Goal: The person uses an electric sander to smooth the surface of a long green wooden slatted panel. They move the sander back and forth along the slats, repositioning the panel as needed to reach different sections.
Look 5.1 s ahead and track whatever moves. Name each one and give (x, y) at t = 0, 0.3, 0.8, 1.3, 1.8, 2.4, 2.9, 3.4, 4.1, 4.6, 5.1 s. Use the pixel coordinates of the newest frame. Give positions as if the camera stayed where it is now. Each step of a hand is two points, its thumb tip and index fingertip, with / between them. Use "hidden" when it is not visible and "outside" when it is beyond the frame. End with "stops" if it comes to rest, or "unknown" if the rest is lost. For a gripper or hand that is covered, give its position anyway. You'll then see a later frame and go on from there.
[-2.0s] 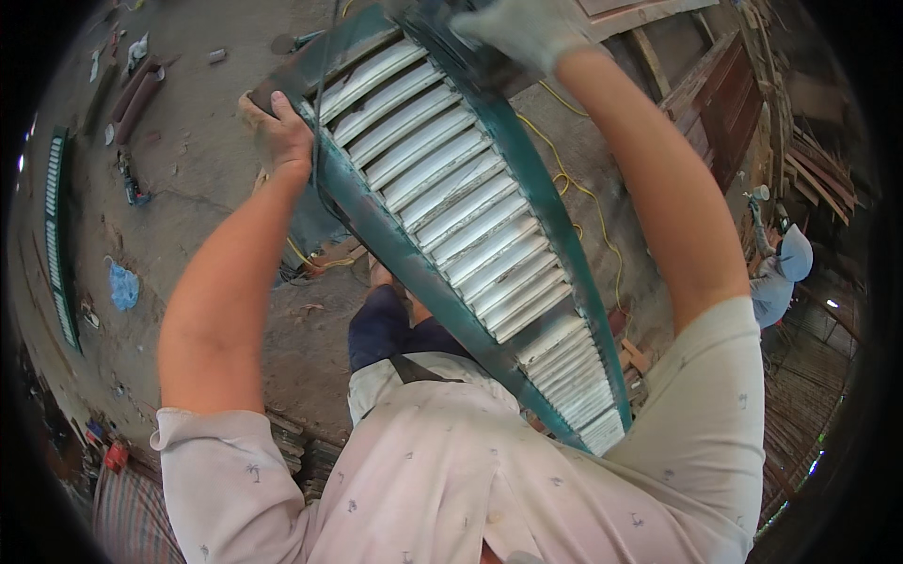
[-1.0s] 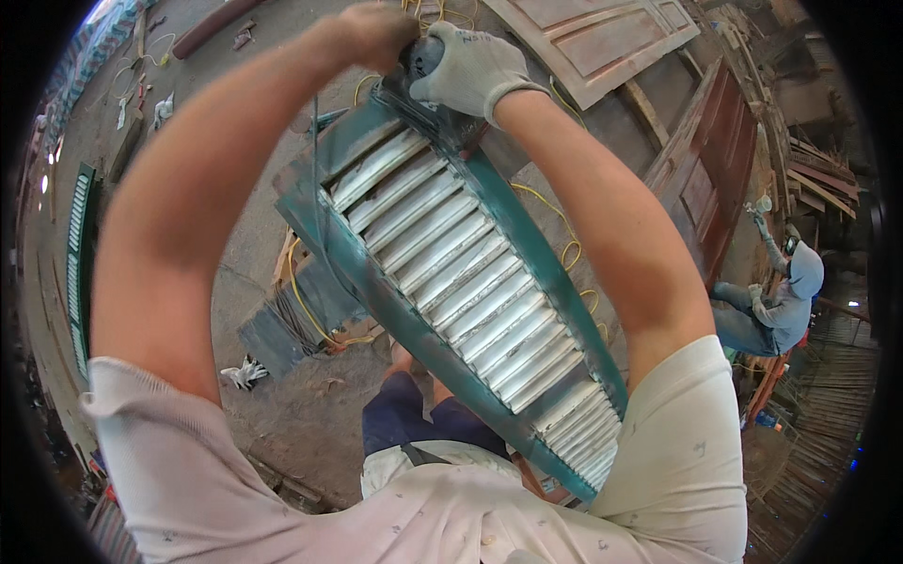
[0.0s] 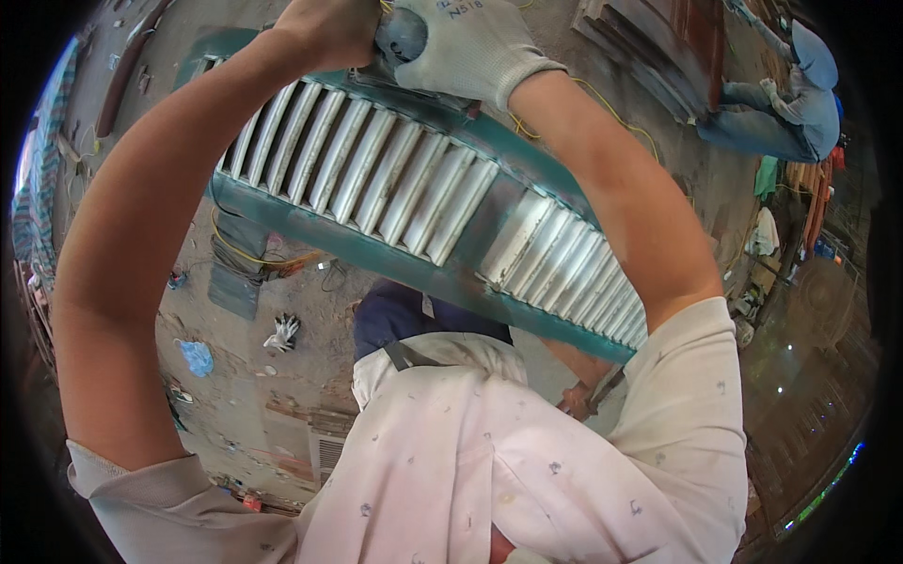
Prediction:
electric sander: (406, 51) (489, 85) (577, 152) (432, 79) (279, 32) (194, 32) (326, 14) (528, 114) (386, 46) (236, 8) (227, 22)
left hand: (353, 48)/(357, 30) (442, 82)/(440, 69) (536, 138)/(533, 132) (381, 74)/(384, 68) (252, 43)/(257, 40) (183, 57)/(182, 40) (283, 22)/(285, 15) (483, 100)/(474, 97) (337, 45)/(339, 42) (214, 23)/(213, 17) (202, 32)/(203, 24)
right hand: (404, 56)/(412, 19) (505, 110)/(507, 61) (575, 172)/(586, 116) (430, 97)/(443, 45) (268, 47)/(282, 2) (172, 40)/(183, 10) (311, 29)/outside (523, 140)/(535, 81) (377, 65)/(391, 15) (222, 21)/outside (196, 26)/outside

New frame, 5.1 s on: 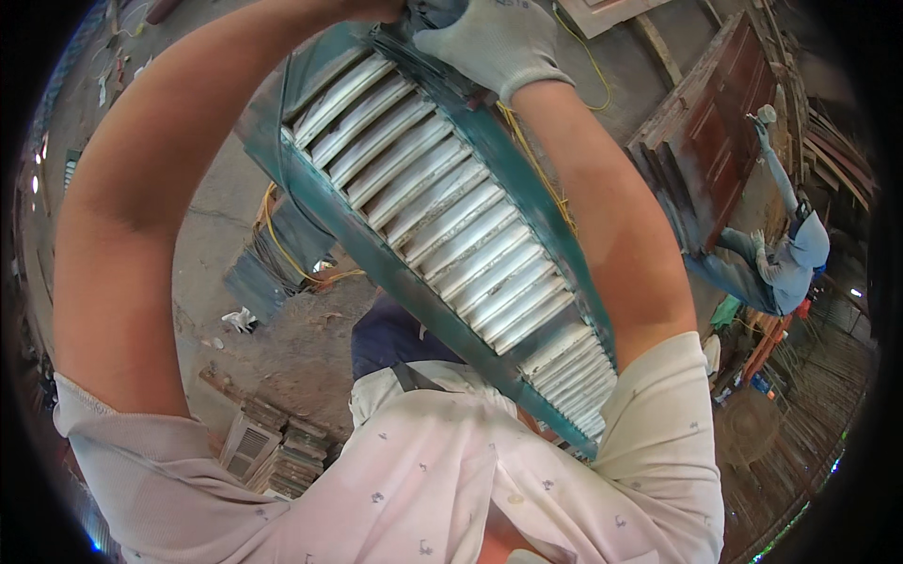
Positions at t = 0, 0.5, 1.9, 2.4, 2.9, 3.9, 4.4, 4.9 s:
electric sander: (435, 31) (559, 153) (561, 171) outside (255, 73) (395, 222) (599, 362) (596, 383)
left hand: (388, 9)/outside (523, 119)/(522, 105) (520, 137)/(519, 129) outside (235, 98)/(227, 81) (437, 363)/(429, 326) (505, 196)/(505, 139) (504, 169)/(512, 140)
right hand: (428, 20)/outside (561, 176)/(586, 136) (547, 186)/(586, 153) outside (255, 84)/(251, 40) (395, 301)/(413, 265) (561, 401)/(581, 388) (562, 418)/(572, 414)

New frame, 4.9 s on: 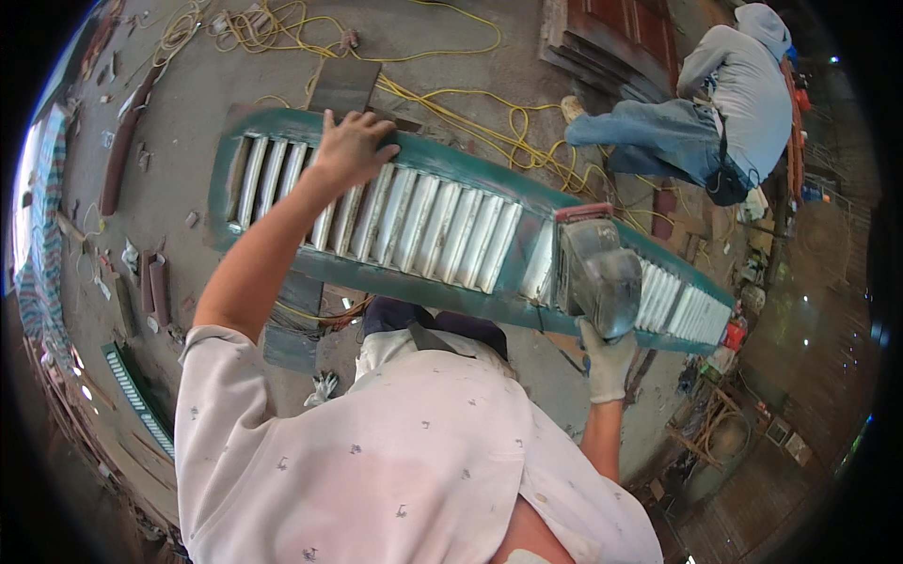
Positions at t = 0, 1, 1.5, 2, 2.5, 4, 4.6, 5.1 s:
electric sander: (598, 271) (569, 200) (557, 206) (574, 171) (470, 147) (266, 276) (465, 327) (521, 337)
left hand: (393, 149)/(389, 125) (434, 277)/(431, 235) (430, 278)/(429, 237) (406, 303)/(413, 271) (277, 222)/(254, 214) (226, 245)/(234, 257) (438, 303)/(429, 314) (498, 318)/(488, 318)
right hand: (584, 322)/(595, 313) (554, 233)/(560, 232) (541, 234)/(542, 256) (603, 205)/(608, 173) (507, 171)/(516, 133) (300, 312)/(303, 287) (492, 348)/(497, 335) (551, 348)/(549, 343)

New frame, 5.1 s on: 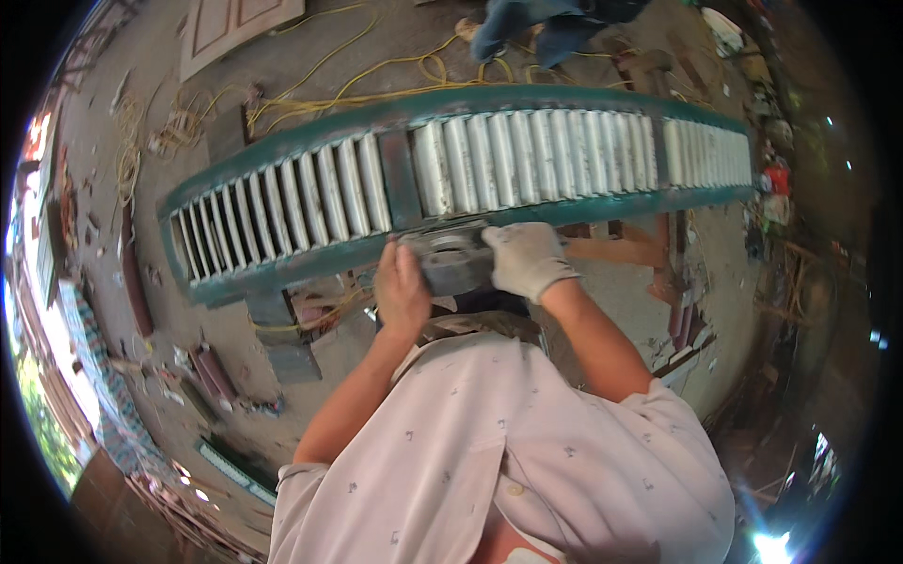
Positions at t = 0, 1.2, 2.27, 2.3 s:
electric sander: (451, 258) (598, 322) (595, 374) (594, 376)
left hand: (402, 248)/(408, 254) (482, 273)/(506, 228) (501, 217)/(500, 194) (497, 218)/(499, 196)
right hand: (499, 255)/(497, 251) (582, 343)/(591, 343) (590, 380)/(590, 380) (588, 383)/(587, 383)

